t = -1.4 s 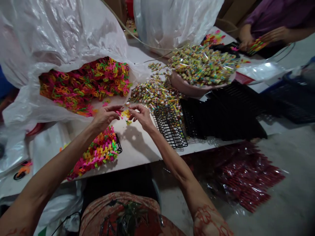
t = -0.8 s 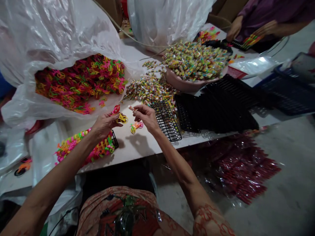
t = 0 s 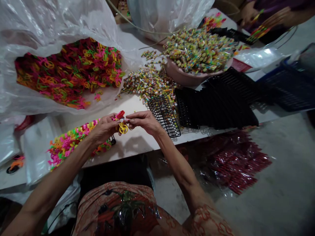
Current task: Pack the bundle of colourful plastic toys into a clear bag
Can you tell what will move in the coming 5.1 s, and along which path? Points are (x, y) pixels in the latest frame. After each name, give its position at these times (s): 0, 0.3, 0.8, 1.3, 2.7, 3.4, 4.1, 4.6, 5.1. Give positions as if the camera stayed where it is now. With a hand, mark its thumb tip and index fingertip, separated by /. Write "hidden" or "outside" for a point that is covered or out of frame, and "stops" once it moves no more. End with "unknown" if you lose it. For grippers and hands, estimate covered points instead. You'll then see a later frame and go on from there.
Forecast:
black rack loaded with colourful plastic toys: (80, 142) (80, 142) (80, 142) (80, 142) (79, 139) (76, 142) (105, 137) (105, 135) (103, 134)
red and yellow toy bicycle: (122, 123) (122, 121) (119, 123) (121, 132) (117, 135) hidden hidden hidden hidden
small wrapped candy stick: (125, 121) (125, 119) (123, 124) (119, 132) hidden hidden hidden hidden hidden
left hand: (124, 121)/(123, 117) (124, 120)/(121, 117) (124, 125)/(121, 123) (115, 132)/(123, 124) (107, 144)/(112, 129) (48, 135)/(55, 120) (73, 152)/(80, 143) (92, 128)/(94, 118) (89, 130)/(91, 120)
right hand: (130, 122)/(126, 117) (130, 120)/(127, 116) (125, 127)/(123, 124) (122, 140)/(124, 138) (113, 139)/(114, 140) (130, 122)/(127, 118) (118, 107)/(121, 103) (105, 115)/(116, 105) (114, 122)/(120, 114)

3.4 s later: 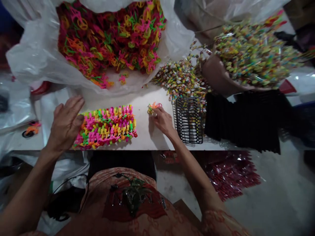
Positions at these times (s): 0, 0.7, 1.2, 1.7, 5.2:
black rack loaded with colourful plastic toys: (105, 127) (130, 128) (129, 125) stops
left hand: (79, 115)/(85, 98) (97, 136)/(102, 126) (119, 115)/(119, 103) (117, 117)/(117, 104) unknown
right hand: (154, 116)/(150, 111) (151, 98)/(150, 93) (136, 104)/(144, 94) (144, 115)/(146, 105) (141, 116)/(141, 106)

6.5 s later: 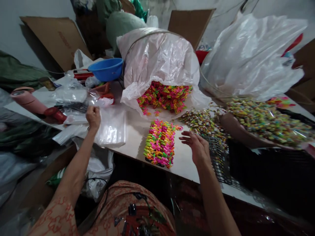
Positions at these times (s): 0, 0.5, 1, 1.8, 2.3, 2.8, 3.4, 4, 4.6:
clear plastic bag: (105, 119) (104, 118) (106, 125) (124, 132) (131, 136) (147, 135) (154, 127) (180, 113) (169, 108)
left hand: (99, 108)/(99, 111) (88, 101)/(86, 104) unknown
right hand: (187, 132)/(181, 134) (119, 117)/(118, 123) (128, 129)/(130, 131) (136, 119)/(142, 110) (149, 119)/(154, 113) (158, 119)/(157, 121) (171, 115)/(172, 114) (190, 101)/(189, 100) (184, 113)/(187, 117)

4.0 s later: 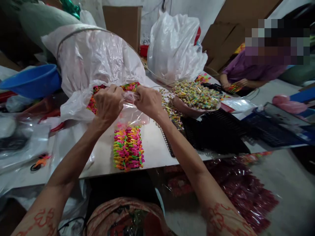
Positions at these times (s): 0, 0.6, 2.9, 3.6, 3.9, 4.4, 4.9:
black rack loaded with colourful plastic toys: (128, 147) (128, 147) (114, 180) (113, 174) (116, 179) (114, 175) (116, 177)
clear plastic bag: (130, 111) (124, 108) (116, 146) (115, 154) (119, 162) (116, 161) (119, 168)
left hand: (121, 96)/(123, 95) (112, 110)/(106, 113) (101, 163)/(101, 166) (94, 166)/(94, 167) (93, 188)/(95, 189) (99, 165)/(100, 164) (91, 198)/(94, 197)
right hand: (135, 97)/(134, 97) (140, 107)/(144, 111) (128, 161)/(130, 166) (133, 162)/(130, 162) (135, 183)/(131, 183) (130, 173)/(129, 173) (137, 194)/(134, 196)

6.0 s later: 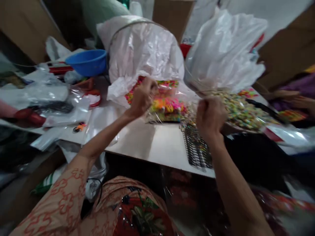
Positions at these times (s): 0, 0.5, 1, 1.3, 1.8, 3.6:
black rack loaded with colourful plastic toys: (166, 108) (152, 129) (153, 129) (153, 129) (153, 129) (158, 130)
clear plastic bag: (167, 108) (154, 132) (155, 132) (155, 132) (155, 132) (158, 133)
left hand: (151, 86)/(153, 89) (135, 142)/(137, 143) (103, 96)/(100, 94) (104, 97)/(102, 97) (130, 140)/(131, 133) (166, 153)/(174, 152)
right hand: (198, 99)/(195, 104) (168, 146)/(169, 148) (169, 144)/(170, 147) (170, 144)/(172, 147) unknown

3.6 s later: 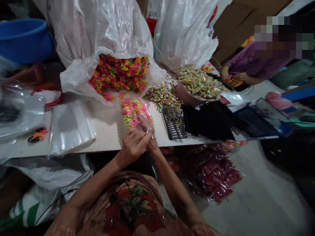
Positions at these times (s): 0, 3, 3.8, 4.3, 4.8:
black rack loaded with colourful plastic toys: (135, 116) (183, 176) (167, 178) stops
clear plastic bag: (136, 119) (183, 177) (167, 179) stops
orange toy bicycle with pink and yellow wheels: hidden (158, 110) (141, 109) (139, 114) (139, 117)
small wrapped candy stick: hidden hidden (156, 103) (147, 113) (141, 119)
left hand: (147, 137)/(153, 134) (145, 127)/(142, 128) (140, 110)/(139, 110) (141, 114)/(137, 117) (140, 119)/(137, 119)
right hand: (135, 125)/(132, 119) (180, 172)/(178, 174) (159, 104)/(155, 104) (147, 113)/(145, 114) (144, 119)/(142, 119)

